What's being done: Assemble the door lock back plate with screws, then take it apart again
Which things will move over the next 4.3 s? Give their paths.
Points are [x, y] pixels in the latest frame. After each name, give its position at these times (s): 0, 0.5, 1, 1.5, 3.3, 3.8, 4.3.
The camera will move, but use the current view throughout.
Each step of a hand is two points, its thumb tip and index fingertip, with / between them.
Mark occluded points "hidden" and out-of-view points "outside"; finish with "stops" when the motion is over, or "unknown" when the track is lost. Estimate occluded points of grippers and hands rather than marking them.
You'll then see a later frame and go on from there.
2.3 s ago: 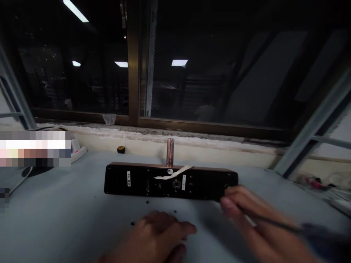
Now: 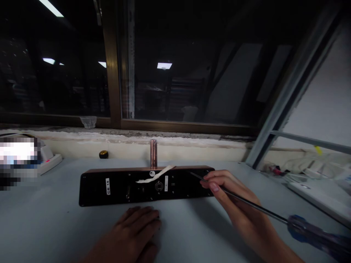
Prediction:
blue-handled screwdriver: [277, 217] [274, 216] [266, 233] [270, 232] [274, 233] [304, 191] [297, 199]
left hand: [153, 245]/[165, 225] [154, 244]/[166, 225] [152, 245]/[164, 227] [152, 243]/[164, 226] [155, 251]/[168, 236] [150, 240]/[164, 240] [149, 241]/[162, 243]
right hand: [212, 183]/[206, 192] [210, 184]/[206, 180] [207, 187]/[203, 178] [204, 191]/[204, 198] [232, 212]/[237, 262] [237, 161]/[241, 190] [229, 168]/[229, 178]

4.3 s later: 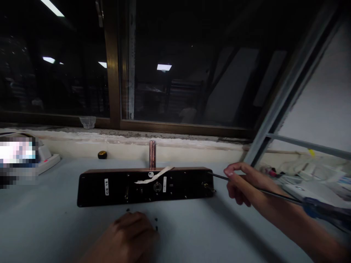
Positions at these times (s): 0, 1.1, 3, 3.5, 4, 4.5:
blue-handled screwdriver: [291, 200] [302, 204] hidden hidden [253, 195] [240, 199]
copper door lock body with handle: [148, 182] [148, 182] [154, 185] [155, 184] [155, 190] [154, 186]
black lock back plate: [148, 187] [148, 187] [154, 189] [155, 185] [156, 176] [154, 175]
left hand: [147, 241]/[160, 244] [146, 241]/[163, 241] [93, 191]/[100, 176] [93, 180]/[99, 168] [97, 169]/[99, 171] [132, 171]/[134, 173]
right hand: [226, 170]/[226, 180] [229, 179]/[231, 182] unknown

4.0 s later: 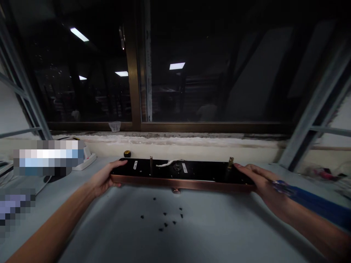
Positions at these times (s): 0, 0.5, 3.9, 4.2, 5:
blue-handled screwdriver: [285, 189] [269, 192] [321, 228] [306, 207] [297, 211]
small brass-colored metal plate: hidden hidden [185, 170] [188, 170] [190, 158]
left hand: [128, 163]/[129, 165] [158, 164]/[159, 166] [180, 167]/[188, 162] [187, 168]/[197, 168] [188, 153]/[189, 149]
right hand: [236, 163]/[249, 177] [223, 166]/[243, 173] [279, 178]/[268, 182] [280, 169]/[279, 184] [270, 175]/[276, 190]

